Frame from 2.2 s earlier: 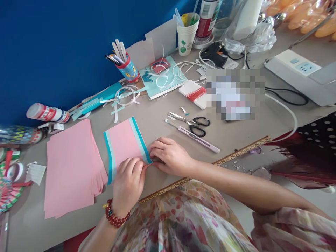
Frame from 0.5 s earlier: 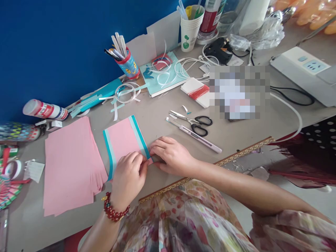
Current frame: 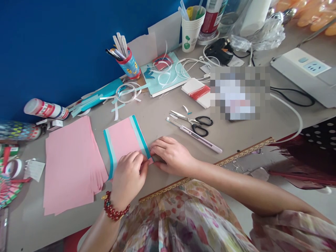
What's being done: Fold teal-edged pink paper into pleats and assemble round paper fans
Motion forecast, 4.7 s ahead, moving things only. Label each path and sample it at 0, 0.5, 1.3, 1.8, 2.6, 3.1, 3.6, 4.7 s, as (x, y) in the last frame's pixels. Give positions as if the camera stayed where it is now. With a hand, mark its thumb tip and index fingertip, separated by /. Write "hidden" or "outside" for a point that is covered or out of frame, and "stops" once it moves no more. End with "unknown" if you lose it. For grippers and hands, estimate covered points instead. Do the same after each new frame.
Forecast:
teal-edged pink paper sheet: (125, 143) (125, 143) (125, 143) (125, 143) (125, 143) (124, 144) (122, 151) (117, 154)
left hand: (148, 159)/(145, 166) (148, 160)/(146, 166) (147, 159)/(145, 166) (147, 159)/(145, 165) (146, 159)/(145, 164) (144, 161)/(143, 165) (113, 173)/(115, 180) (106, 180)/(112, 181)
right hand: (155, 160)/(152, 156) (153, 159)/(150, 157) (154, 159)/(150, 157) (154, 159)/(150, 156) (156, 164)/(152, 165) (157, 168)/(153, 168) (157, 167)/(149, 167) (149, 164)/(150, 166)

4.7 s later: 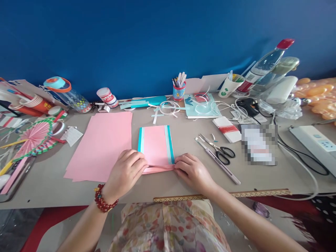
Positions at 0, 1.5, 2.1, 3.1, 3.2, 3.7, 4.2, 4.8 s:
teal-edged pink paper sheet: (155, 148) (153, 151) (152, 152) (155, 152) (154, 151) (146, 153) (143, 153) (143, 153)
left hand: (145, 164)/(147, 167) (144, 174)/(144, 175) (140, 174)/(140, 175) (139, 179)/(139, 172) (138, 180)/(138, 175) (136, 190)/(144, 180) (138, 188)/(143, 182) (137, 190)/(140, 185)
right hand: (177, 168)/(176, 169) (176, 168)/(175, 170) (174, 166)/(175, 169) (144, 177)/(145, 177) (143, 177)/(145, 177) (141, 174)/(144, 178) stops

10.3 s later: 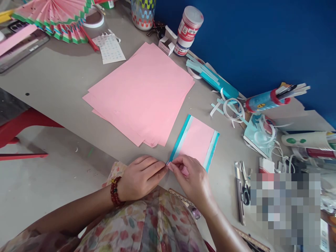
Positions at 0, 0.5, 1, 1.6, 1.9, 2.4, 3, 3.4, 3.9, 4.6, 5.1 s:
teal-edged pink paper sheet: (195, 144) (196, 145) (196, 146) (196, 145) (197, 146) (198, 148) (199, 149) (200, 150) (200, 150) (223, 132) (224, 130)
left hand: (162, 172)/(169, 169) (162, 171)/(168, 169) (163, 171)/(168, 170) (161, 171)/(169, 169) (161, 171)/(169, 169) (159, 174)/(170, 169) (160, 175)/(171, 170) (160, 175)/(172, 170) (166, 176)/(174, 172) (187, 163)/(197, 150) (188, 157)/(198, 145)
right hand: (172, 164)/(173, 167) (172, 163)/(173, 162) (173, 164)/(173, 162) (172, 163)/(173, 162) (173, 163)/(174, 162) (174, 164)/(174, 162) (174, 164)/(175, 162) (175, 164)/(175, 162) (176, 164)/(175, 163) (198, 142)/(197, 143) (200, 144)/(197, 146)

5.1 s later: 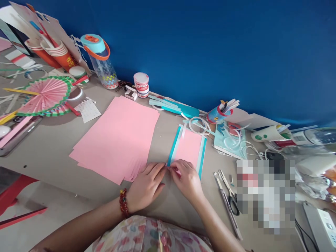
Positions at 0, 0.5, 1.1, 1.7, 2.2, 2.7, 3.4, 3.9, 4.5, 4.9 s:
teal-edged pink paper sheet: (187, 150) (186, 155) stops
left hand: (163, 183)/(170, 169) (164, 189)/(171, 178) (163, 187)/(170, 177) (164, 186)/(169, 178) (162, 185)/(171, 179) (165, 181)/(170, 172) stops
right hand: (173, 167)/(171, 169) (173, 174)/(172, 176) (175, 174)/(175, 179) (174, 178)/(172, 178) (174, 175)/(172, 178) (173, 173)/(173, 175) (175, 173)/(175, 177) (173, 170)/(175, 175) stops

